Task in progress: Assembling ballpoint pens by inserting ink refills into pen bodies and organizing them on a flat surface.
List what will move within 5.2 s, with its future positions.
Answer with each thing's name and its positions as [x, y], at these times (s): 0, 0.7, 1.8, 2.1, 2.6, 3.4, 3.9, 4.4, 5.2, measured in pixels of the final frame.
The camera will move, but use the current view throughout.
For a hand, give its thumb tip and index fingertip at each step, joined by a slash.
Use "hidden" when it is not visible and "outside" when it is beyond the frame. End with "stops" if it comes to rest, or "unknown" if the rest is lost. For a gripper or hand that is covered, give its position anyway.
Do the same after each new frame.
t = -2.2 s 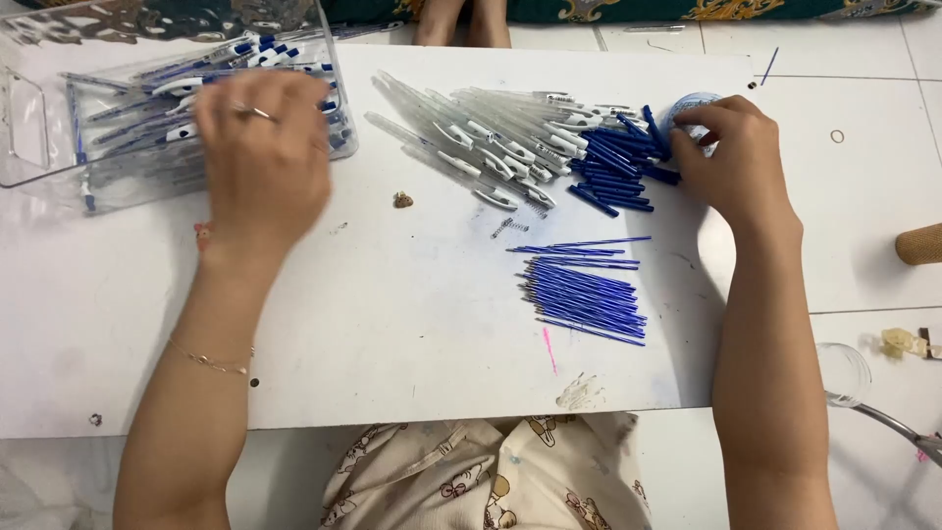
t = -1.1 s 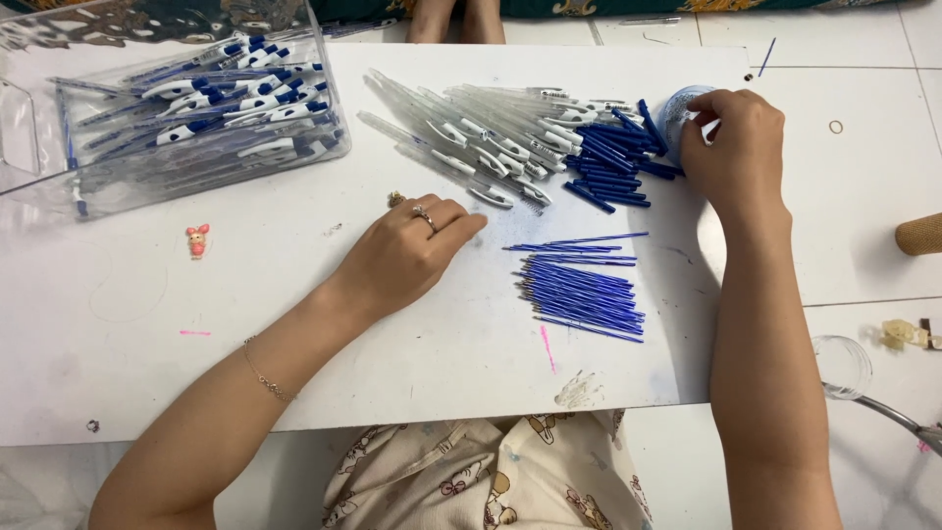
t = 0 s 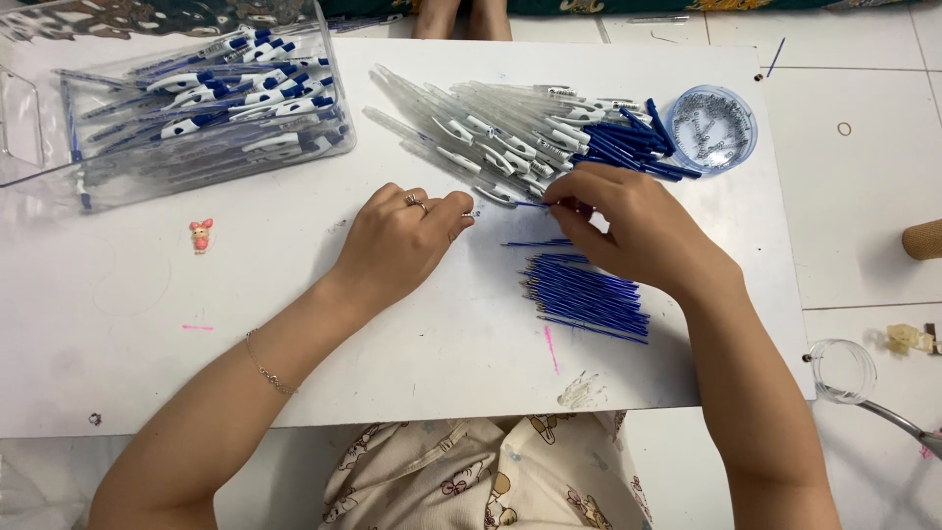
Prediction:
clear pen barrel with white clip: [458, 174] [458, 174] [463, 170] [465, 173] [465, 188] [438, 174] [461, 161] [480, 200] [478, 215]
thin blue ink refill: [559, 206] [533, 220] [558, 199] [554, 198] [545, 186] [450, 63] hidden hidden hidden
dark blue pen plunger: hidden hidden hidden hidden hidden [596, 194] [594, 189] [586, 153] [563, 172]
small metal spring: [473, 213] [480, 226] [526, 199] [526, 199] hidden hidden hidden hidden hidden
left hand: [469, 213]/[458, 214] [476, 227]/[469, 220] [452, 174]/[464, 151] [453, 177]/[464, 167] [465, 179]/[469, 177] [432, 178]/[455, 182] [443, 189]/[455, 183] [471, 217]/[472, 206] [478, 223]/[480, 215]
right hand: [562, 212]/[551, 206] [536, 218]/[532, 219] [557, 199]/[555, 199] [554, 198]/[556, 201] [551, 188]/[549, 188] [654, 139]/[638, 140] [600, 204]/[596, 181] [587, 175]/[575, 136] [597, 155]/[601, 145]

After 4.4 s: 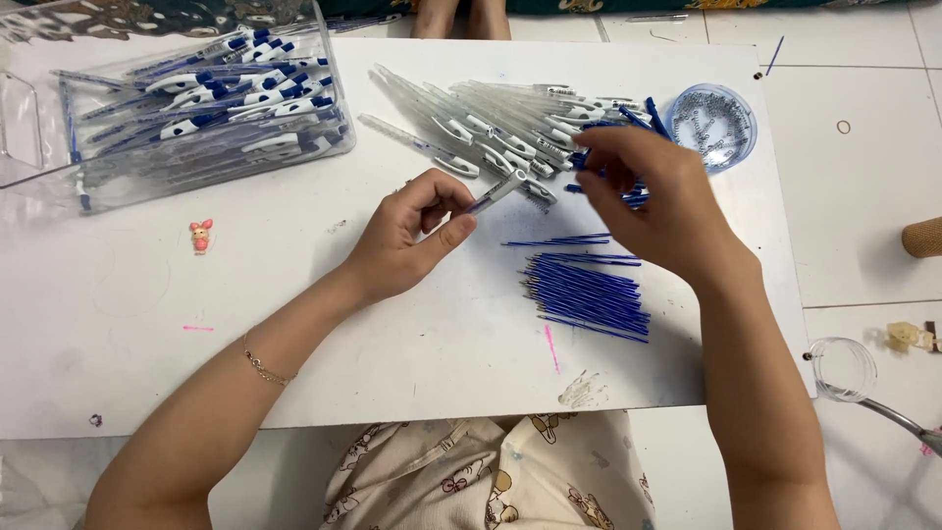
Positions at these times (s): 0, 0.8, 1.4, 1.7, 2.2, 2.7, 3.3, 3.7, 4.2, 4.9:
clear pen barrel with white clip: [480, 203] [478, 218] [481, 224] [480, 227] [474, 219] [220, 70] [211, 73] [211, 73] hidden hidden
clear pen barrel with white clip: hidden hidden hidden hidden [508, 170] [508, 170] [508, 170] [514, 173] [558, 166] [495, 229]
dark blue pen plunger: [586, 156] [563, 176] [564, 183] [555, 193] [530, 213] hidden hidden hidden hidden hidden
left hand: [471, 220]/[471, 209] [478, 226]/[480, 218] [481, 230]/[487, 223] [481, 231]/[489, 227] [471, 217]/[462, 209] [210, 87]/[211, 57] [418, 180]/[446, 177] [437, 194]/[438, 189] [443, 198]/[448, 193] [481, 230]/[489, 228]
right hand: [587, 178]/[575, 140] [596, 158]/[600, 148] [594, 169]/[604, 159] [577, 183]/[581, 171] [531, 203]/[535, 210] [641, 147]/[639, 136] [592, 212]/[589, 199] [553, 196]/[557, 188] [596, 161]/[606, 148] [508, 227]/[500, 221]

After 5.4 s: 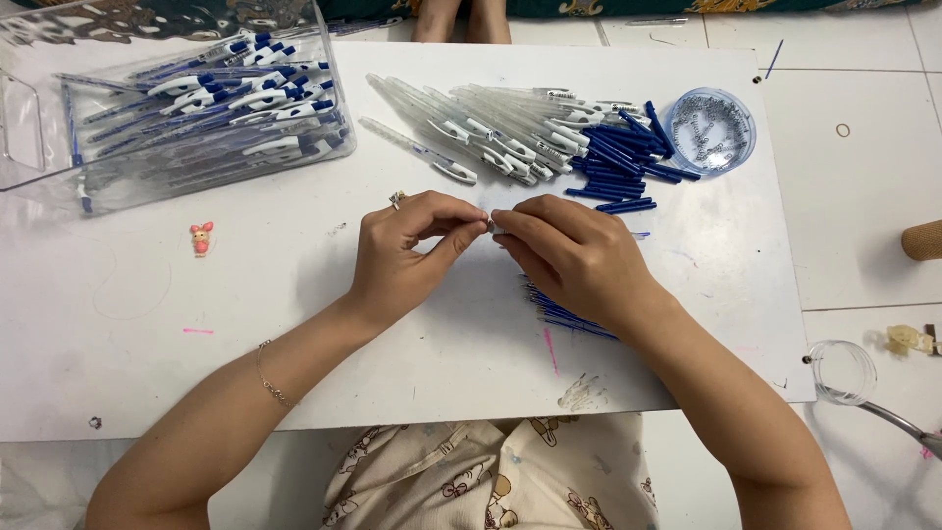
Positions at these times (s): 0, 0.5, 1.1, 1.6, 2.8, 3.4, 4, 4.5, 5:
clear pen barrel with white clip: [495, 227] [496, 228] [499, 236] [416, 241] [462, 260] [466, 264] [452, 251] [448, 251] [459, 255]
thin blue ink refill: hidden hidden hidden [565, 244] [530, 243] [546, 228] [481, 196] hidden hidden
left hand: [480, 219]/[481, 218] [484, 227]/[482, 222] [460, 216]/[465, 210] [418, 181]/[433, 189] [490, 257]/[506, 238] [490, 261]/[516, 247] [456, 220]/[498, 209] [451, 231]/[496, 190] [475, 250]/[496, 222]
right hand: [511, 226]/[497, 221] [513, 232]/[499, 222] [509, 257]/[513, 220] [580, 262]/[568, 238] [528, 226]/[517, 238] [515, 245]/[504, 255] [606, 157]/[607, 164] [626, 212]/[620, 199] [631, 215]/[624, 204]

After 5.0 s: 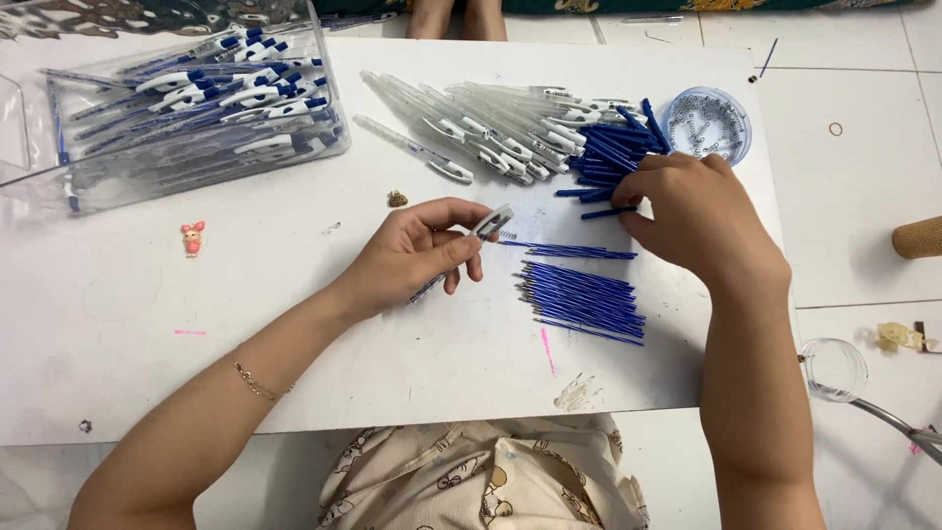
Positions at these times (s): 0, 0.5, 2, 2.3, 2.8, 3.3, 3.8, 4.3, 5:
clear pen barrel with white clip: [458, 256] [461, 262] [196, 66] [198, 65] hidden hidden hidden hidden hidden
clear pen barrel with white clip: [414, 149] [414, 149] [414, 149] [414, 149] [403, 168] [433, 214] [440, 223] stops
thin blue ink refill: [553, 244] [553, 244] [553, 244] [553, 244] hidden hidden hidden [547, 203] [535, 213]
dark blue pen plunger: [608, 213] [530, 233] hidden hidden hidden hidden hidden hidden hidden
small metal spring: [505, 234] [505, 234] [505, 234] [505, 234] [505, 234] [501, 207] hidden hidden hidden
left hand: [474, 250]/[495, 222] [472, 262]/[512, 222] [218, 101]/[233, 66] [371, 126]/[378, 116] [423, 188]/[433, 177] [460, 206]/[457, 201] [466, 219]/[468, 209] [463, 216]/[460, 210] [471, 220]/[468, 213]
right hand: [630, 215]/[622, 204] [565, 230]/[552, 220] [544, 223]/[541, 214] [537, 218]/[535, 198] [513, 224]/[510, 211] [517, 202]/[507, 204] [517, 213]/[501, 184] [543, 203]/[532, 203] [536, 206]/[536, 211]

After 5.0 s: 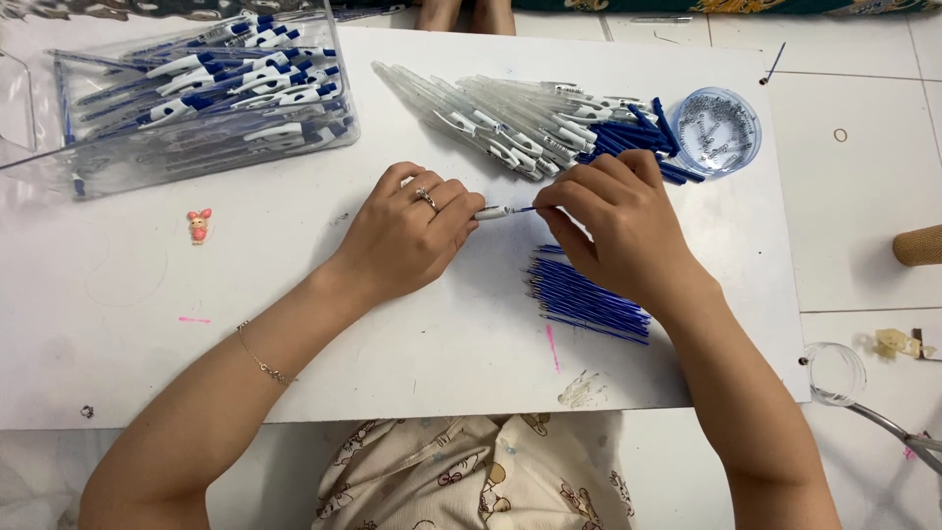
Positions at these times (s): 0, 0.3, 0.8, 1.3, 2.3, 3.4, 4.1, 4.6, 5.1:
clear pen barrel with white clip: [449, 218] [456, 226] [450, 200] [452, 211] [451, 224] [442, 222] [149, 50] [153, 56] hidden
thin blue ink refill: [542, 208] [524, 225] [502, 168] hidden hidden hidden hidden hidden hidden
dark blue pen plunger: hidden hidden [593, 189] [588, 171] [531, 227] [522, 230] hidden hidden hidden
left hand: [475, 214]/[473, 206] [482, 221]/[481, 217] [461, 203]/[468, 183] [466, 208]/[472, 197] [486, 218]/[480, 222] [481, 210]/[480, 223] [190, 66]/[222, 22] [447, 149]/[467, 112] [450, 176]/[495, 111]
right hand: [541, 201]/[541, 206] [517, 218]/[511, 210] [603, 202]/[604, 179] [595, 180]/[573, 158] [540, 225]/[534, 198] [526, 225]/[522, 223] [695, 147]/[703, 125] [700, 145]/[704, 111] [693, 152]/[708, 125]

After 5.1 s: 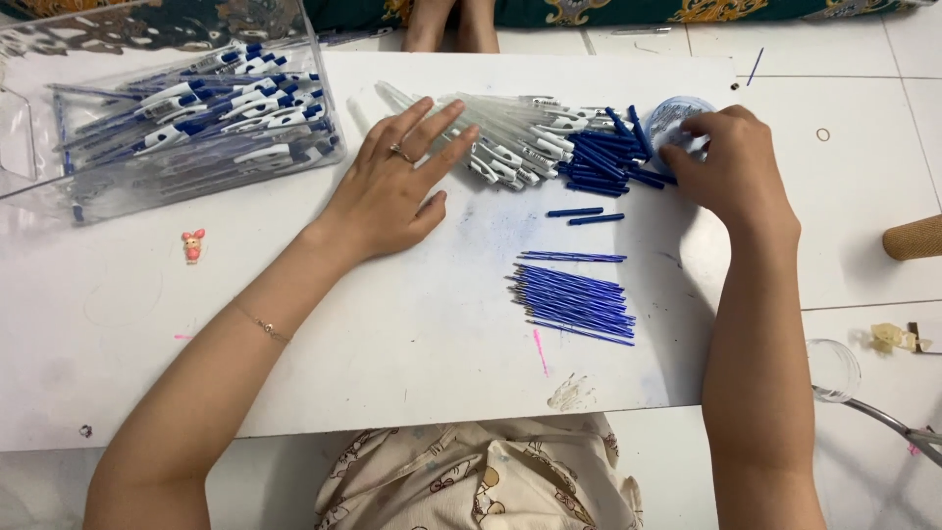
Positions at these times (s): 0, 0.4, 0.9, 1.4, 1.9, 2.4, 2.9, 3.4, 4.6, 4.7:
clear pen barrel with white clip: hidden [366, 145] [375, 167] [381, 175] [394, 190] [421, 191] [439, 204] [442, 204] [442, 215] [442, 216]
thin blue ink refill: [571, 255] [571, 255] [571, 255] [571, 255] [571, 255] hidden hidden hidden [556, 216] [549, 218]
small metal spring: hidden hidden hidden [688, 124] [567, 149] [512, 195] [499, 202] [495, 201] hidden hidden
pile of clear pen barrels: [480, 135] [478, 141] [477, 158] stops
left hand: [434, 188]/[472, 125] [464, 197]/[508, 141] [387, 195]/[398, 135] [372, 184]/[400, 161] [383, 195]/[401, 182] [409, 179]/[420, 186] [424, 196]/[436, 199] [438, 198]/[446, 195] [433, 214]/[466, 199] [434, 215]/[467, 200]
right hand: [671, 156]/[684, 129] [669, 154]/[679, 133] [688, 150]/[687, 134] [697, 127]/[694, 122] [576, 154]/[566, 150] [530, 194]/[511, 198] [519, 200]/[505, 202] [510, 207]/[490, 192] [556, 220]/[559, 218] [545, 218]/[550, 216]

